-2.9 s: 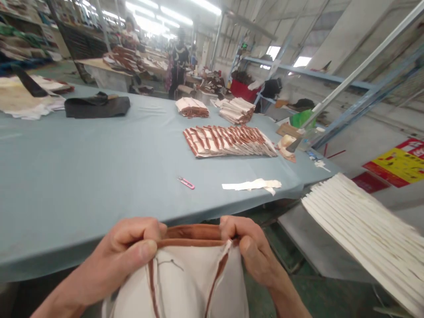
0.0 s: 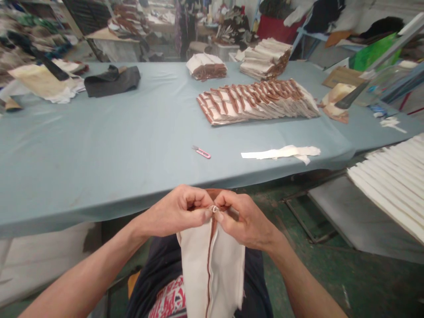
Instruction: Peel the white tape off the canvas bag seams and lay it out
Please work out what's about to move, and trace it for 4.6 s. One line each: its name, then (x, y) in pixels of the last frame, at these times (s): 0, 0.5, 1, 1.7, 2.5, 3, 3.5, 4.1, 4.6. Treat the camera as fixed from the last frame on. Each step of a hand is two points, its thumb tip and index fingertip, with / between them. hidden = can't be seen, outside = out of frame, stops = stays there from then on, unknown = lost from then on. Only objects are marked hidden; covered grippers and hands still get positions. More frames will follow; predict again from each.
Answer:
cream canvas bag with brown trim: (212, 254) (198, 254) (191, 253) (192, 249) (192, 261) (189, 254) (194, 256) (193, 256) (190, 257)
left hand: (215, 215)/(207, 221) (203, 209)/(196, 223) (192, 212)/(188, 220) (194, 211)/(188, 220) (190, 218)/(188, 231) (190, 217)/(186, 225) (191, 215)/(193, 226) (194, 221)/(192, 229) (177, 211)/(175, 224)
right hand: (216, 212)/(222, 219) (210, 207)/(210, 216) (201, 207)/(205, 214) (203, 211)/(206, 218) (209, 216)/(208, 224) (199, 213)/(204, 220) (199, 216)/(206, 217) (198, 217)/(201, 217) (190, 216)/(194, 215)

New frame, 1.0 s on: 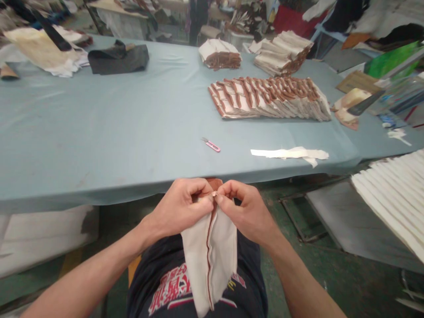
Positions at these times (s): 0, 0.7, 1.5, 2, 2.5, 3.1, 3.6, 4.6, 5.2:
cream canvas bag with brown trim: (209, 244) (210, 240) (212, 252) (208, 245) (216, 247) (216, 247) (212, 248) (193, 244) (207, 242)
left hand: (209, 203)/(205, 211) (213, 202)/(206, 210) (209, 209)/(206, 222) (208, 208)/(203, 215) (213, 207)/(214, 217) (216, 212)/(212, 221) (197, 200)/(195, 214) (189, 203)/(186, 214) (196, 203)/(212, 207)
right hand: (219, 199)/(222, 206) (220, 203)/(223, 210) (228, 209)/(227, 217) (216, 205)/(221, 212) (219, 208)/(227, 210) (219, 208)/(222, 209) (209, 207)/(213, 206) (201, 205)/(210, 212) (213, 209)/(217, 214)

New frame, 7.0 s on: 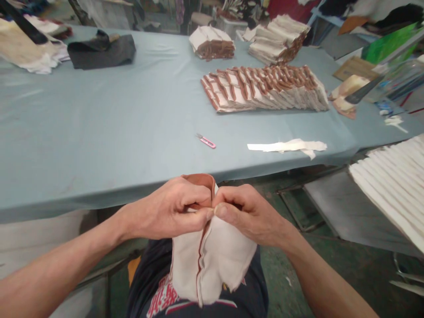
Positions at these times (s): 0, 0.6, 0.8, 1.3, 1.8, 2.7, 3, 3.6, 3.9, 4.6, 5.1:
cream canvas bag with brown trim: (209, 243) (208, 245) (216, 247) (204, 239) (270, 264) (236, 245) (233, 247) (226, 254) (225, 256) (219, 248) (221, 247)
left hand: (207, 212)/(188, 219) (212, 207)/(197, 225) (217, 216)/(201, 232) (173, 179)/(170, 195) (238, 214)/(231, 209) (235, 214)/(221, 223) (233, 217)/(219, 227) (218, 219)/(211, 225) (221, 223)/(207, 227) (221, 213)/(208, 220) (224, 214)/(207, 222)
right hand: (211, 206)/(227, 221) (206, 212)/(231, 223) (219, 208)/(235, 219) (253, 194)/(258, 202) (249, 197)/(254, 198) (233, 215)/(240, 213) (231, 214)/(239, 220) (220, 211)/(232, 218) (220, 213)/(232, 221) (224, 215)/(223, 204) (225, 221)/(230, 223)

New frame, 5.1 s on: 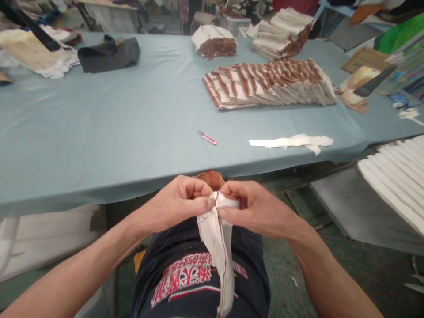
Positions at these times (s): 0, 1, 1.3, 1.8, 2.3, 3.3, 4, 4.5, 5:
cream canvas bag with brown trim: (217, 234) (216, 237) (214, 233) (218, 238) (213, 237) (216, 233) (214, 229) (211, 230) (208, 232)
left hand: (220, 202)/(204, 211) (208, 203)/(204, 210) (215, 203)/(204, 212) (206, 205)/(209, 218) (205, 198)/(201, 210) (210, 195)/(209, 204) (210, 195)/(209, 196) (210, 197)/(208, 203) (203, 201)/(206, 209)
right hand: (222, 211)/(227, 212) (219, 202)/(230, 206) (218, 203)/(219, 198) (223, 199)/(224, 203) (220, 197)/(223, 207) (224, 194)/(224, 206) (221, 195)/(223, 203) (224, 196)/(226, 205) (219, 198)/(226, 207)

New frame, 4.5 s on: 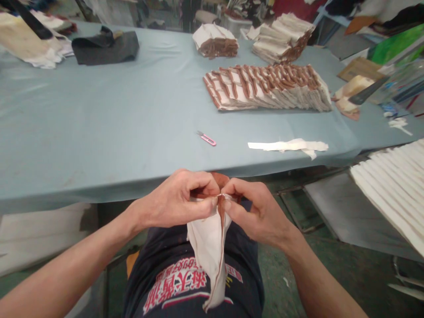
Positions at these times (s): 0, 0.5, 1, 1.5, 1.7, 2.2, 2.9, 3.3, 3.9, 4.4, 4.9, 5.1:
cream canvas bag with brown trim: (210, 237) (207, 238) (209, 240) (205, 240) (208, 241) (205, 240) (212, 228) (210, 227) (221, 229) (208, 210) (207, 217) (213, 214)
left hand: (209, 201)/(208, 208) (203, 206)/(205, 214) (205, 199)/(207, 210) (202, 198)/(206, 207) (204, 197)/(205, 206) (223, 202)/(203, 206) (218, 195)/(197, 206) (210, 185)/(197, 202) (219, 198)/(212, 217) (212, 191)/(205, 209) (214, 188)/(206, 202) (217, 187)/(209, 205)
right hand: (224, 201)/(226, 211) (219, 203)/(226, 213) (219, 205)/(221, 212) (216, 202)/(218, 210) (215, 197)/(221, 209) (208, 198)/(226, 211) (219, 191)/(229, 205) (206, 186)/(222, 197) (217, 187)/(222, 186) (210, 197)/(219, 207) (212, 200)/(220, 207) (216, 201)/(226, 209)

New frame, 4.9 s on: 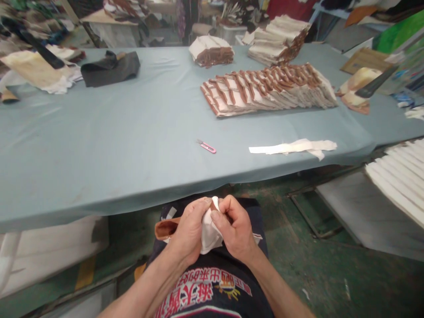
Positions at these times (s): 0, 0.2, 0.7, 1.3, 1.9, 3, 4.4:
cream canvas bag with brown trim: (208, 231) (214, 228) (221, 233) (224, 210) (252, 191) (243, 187) (257, 175)
long white tape strip: (291, 147) (291, 147) (291, 147) (291, 147) (291, 147) (291, 147) (282, 148)
left hand: (214, 200)/(207, 215) (216, 200)/(210, 218) (215, 201)/(211, 220) (235, 196)/(221, 214) (246, 164)/(240, 185) (238, 157)/(232, 172) (256, 151)/(251, 159)
right hand: (212, 213)/(222, 220) (217, 214)/(227, 222) (220, 210)/(225, 224) (232, 207)/(232, 220) (257, 159)/(259, 165) (259, 148)/(255, 155) (257, 152)/(254, 158)

